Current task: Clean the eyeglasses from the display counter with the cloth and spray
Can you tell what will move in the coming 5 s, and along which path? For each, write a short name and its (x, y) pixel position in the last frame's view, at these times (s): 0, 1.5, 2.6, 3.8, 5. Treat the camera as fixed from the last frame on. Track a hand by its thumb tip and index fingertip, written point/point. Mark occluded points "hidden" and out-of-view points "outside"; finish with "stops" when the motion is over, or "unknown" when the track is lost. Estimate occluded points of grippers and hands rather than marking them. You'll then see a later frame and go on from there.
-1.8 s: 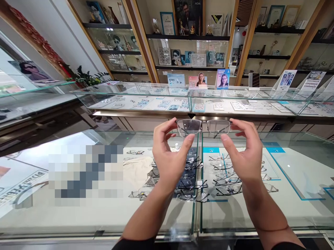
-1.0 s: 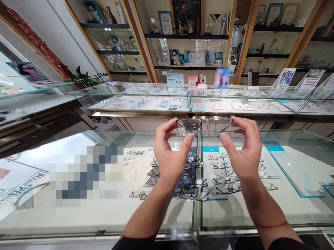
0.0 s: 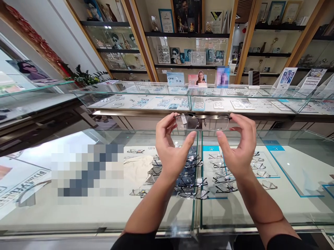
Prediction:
thin dark-framed eyeglasses: (203, 122) (201, 127) (202, 131) (182, 163) (187, 156)
left hand: (195, 132)/(175, 115) (197, 133)/(174, 117) (192, 131)/(184, 119) (162, 161)/(159, 163) (135, 171)/(136, 178)
right hand: (220, 132)/(227, 115) (229, 124)/(225, 124) (219, 132)/(214, 124) (204, 159)/(204, 163) (194, 159)/(194, 164)

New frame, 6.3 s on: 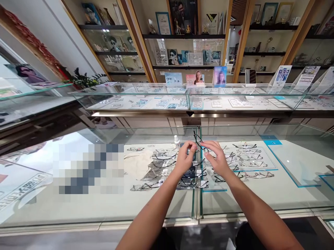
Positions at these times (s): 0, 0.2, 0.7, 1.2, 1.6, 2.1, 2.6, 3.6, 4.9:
thin dark-framed eyeglasses: (198, 141) (197, 142) (199, 145) (204, 147) (211, 146) (206, 142) (214, 138) (226, 132) (210, 142)
small white spray bottle: (177, 142) (177, 142) (177, 142) (177, 142) (177, 142) (177, 142) (177, 142) (178, 139) (186, 148)
left hand: (195, 146)/(195, 150) (196, 144)/(196, 146) (196, 144)/(198, 145) (199, 148)/(203, 147) (190, 139)/(191, 138) (202, 143)/(200, 145) (198, 140)/(194, 144) (187, 143)/(184, 137) (176, 132)/(188, 149)
right hand: (204, 152)/(198, 145) (202, 152)/(197, 145) (203, 145)/(201, 145) (205, 144)/(206, 146) (211, 145)/(214, 147) (208, 144)/(208, 146) (215, 137)/(215, 137) (228, 134)/(227, 134) (208, 146)/(209, 146)

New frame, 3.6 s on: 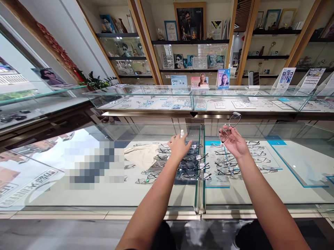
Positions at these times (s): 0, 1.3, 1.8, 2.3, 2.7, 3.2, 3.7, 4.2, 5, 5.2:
thin dark-framed eyeglasses: (230, 127) (213, 137) (202, 142) (211, 137) (215, 135) (214, 133) stops
small white spray bottle: (182, 135) (190, 140) (194, 142) (201, 147) (184, 130) (103, 151) (97, 167) stops
cream cleaning cloth: (142, 153) (142, 153) (142, 153) (142, 153) (142, 153) (142, 153) (142, 153) (142, 153) (136, 145) (135, 114)
left hand: (191, 140)/(188, 134) (181, 126)/(192, 142) (199, 137)/(197, 145) (208, 144)/(202, 150) (191, 134)/(189, 132) (117, 151)/(110, 150) (110, 164)/(102, 163) (137, 156)/(133, 163) (135, 127)/(133, 129) (133, 111)/(133, 106)
right hand: (231, 128)/(230, 129) (211, 139)/(213, 140) (201, 148)/(205, 149) (211, 138)/(211, 141) (213, 136)/(214, 139) (212, 136)/(214, 137) (213, 135)/(214, 136) (212, 135)/(214, 137) (209, 136)/(210, 138) (210, 135)/(211, 137)

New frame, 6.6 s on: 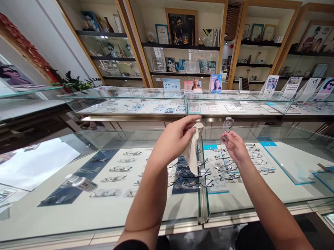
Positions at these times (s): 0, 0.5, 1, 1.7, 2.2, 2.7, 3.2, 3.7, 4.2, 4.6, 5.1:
thin dark-framed eyeglasses: (228, 131) (214, 116) (218, 112) (218, 111) (217, 112) (221, 112) (219, 112) (214, 114) (215, 112) (218, 111) (222, 111)
cream cleaning cloth: (193, 146) (198, 142) (206, 140) (211, 132) (210, 134) (214, 137) (214, 135) (206, 134) (208, 132) (212, 131) (208, 130)
left hand: (196, 129)/(202, 118) (200, 129)/(204, 113) (209, 125)/(202, 118) (216, 125)/(216, 119) (213, 120)/(217, 127) (221, 135)/(221, 127) (220, 128)/(219, 128) (209, 118)/(210, 122) (216, 122)/(212, 126) (217, 125)/(215, 125) (197, 112)/(204, 123)
right hand: (227, 132)/(228, 135) (208, 116)/(210, 119) (213, 116)/(215, 119) (216, 114)/(215, 118) (215, 115)/(214, 118) (219, 113)/(218, 117) (218, 115)/(218, 120) (213, 118)/(209, 126) (211, 116)/(213, 121) (214, 114)/(215, 120) (221, 110)/(222, 116)

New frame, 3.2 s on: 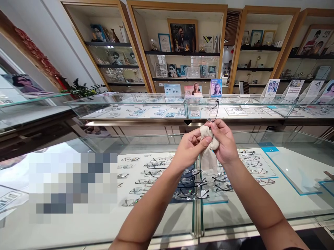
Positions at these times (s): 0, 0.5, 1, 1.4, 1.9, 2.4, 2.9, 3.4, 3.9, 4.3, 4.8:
thin dark-framed eyeglasses: (213, 119) (208, 122) (210, 119) (212, 118) (217, 118) (200, 133) (200, 132) (196, 131) (196, 129) (199, 130) (196, 129)
cream cleaning cloth: (208, 144) (200, 143) (202, 141) (206, 140) (202, 139) (192, 134) (195, 133) (190, 139) (191, 132) (194, 133) (191, 130)
left hand: (215, 137)/(214, 136) (203, 126)/(206, 129) (210, 130)/(208, 133) (211, 133)/(211, 132) (192, 120)/(200, 130) (188, 118)/(197, 130) (192, 122)/(201, 126) (198, 123)/(193, 126) (200, 126)/(194, 125) (198, 125)/(196, 123) (181, 114)/(189, 121)
right hand: (212, 123)/(213, 127) (207, 126)/(203, 134) (205, 124)/(209, 129) (208, 122)/(210, 127) (216, 118)/(217, 123) (199, 135)/(204, 140) (200, 134)/(202, 139) (193, 139)/(199, 146) (194, 138)/(198, 145) (196, 135)/(200, 141) (195, 134)/(197, 139)

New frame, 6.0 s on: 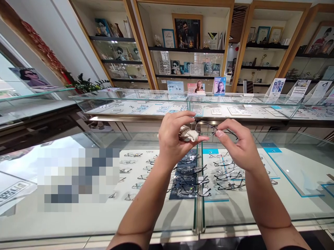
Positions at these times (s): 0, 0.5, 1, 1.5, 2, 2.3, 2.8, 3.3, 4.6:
thin dark-framed eyeglasses: (210, 129) (210, 129) (207, 124) (200, 120) (205, 117) (205, 117) (204, 118) stops
cream cleaning cloth: (188, 135) (190, 137) (182, 133) (173, 131) (172, 130) (173, 131) (172, 131) (171, 133) (171, 136)
left hand: (211, 142)/(194, 121) (213, 140)/(200, 117) (203, 130)/(186, 112) (193, 122)/(174, 110) (193, 123)/(179, 113) (193, 123)/(179, 111) (192, 125)/(179, 111) (190, 124)/(177, 111) (191, 126)/(176, 114)
right hand: (216, 131)/(217, 137) (218, 132)/(218, 138) (216, 134)/(222, 122) (217, 130)/(224, 117) (225, 124)/(228, 113) (226, 124)/(228, 111) (224, 125)/(230, 111) stops

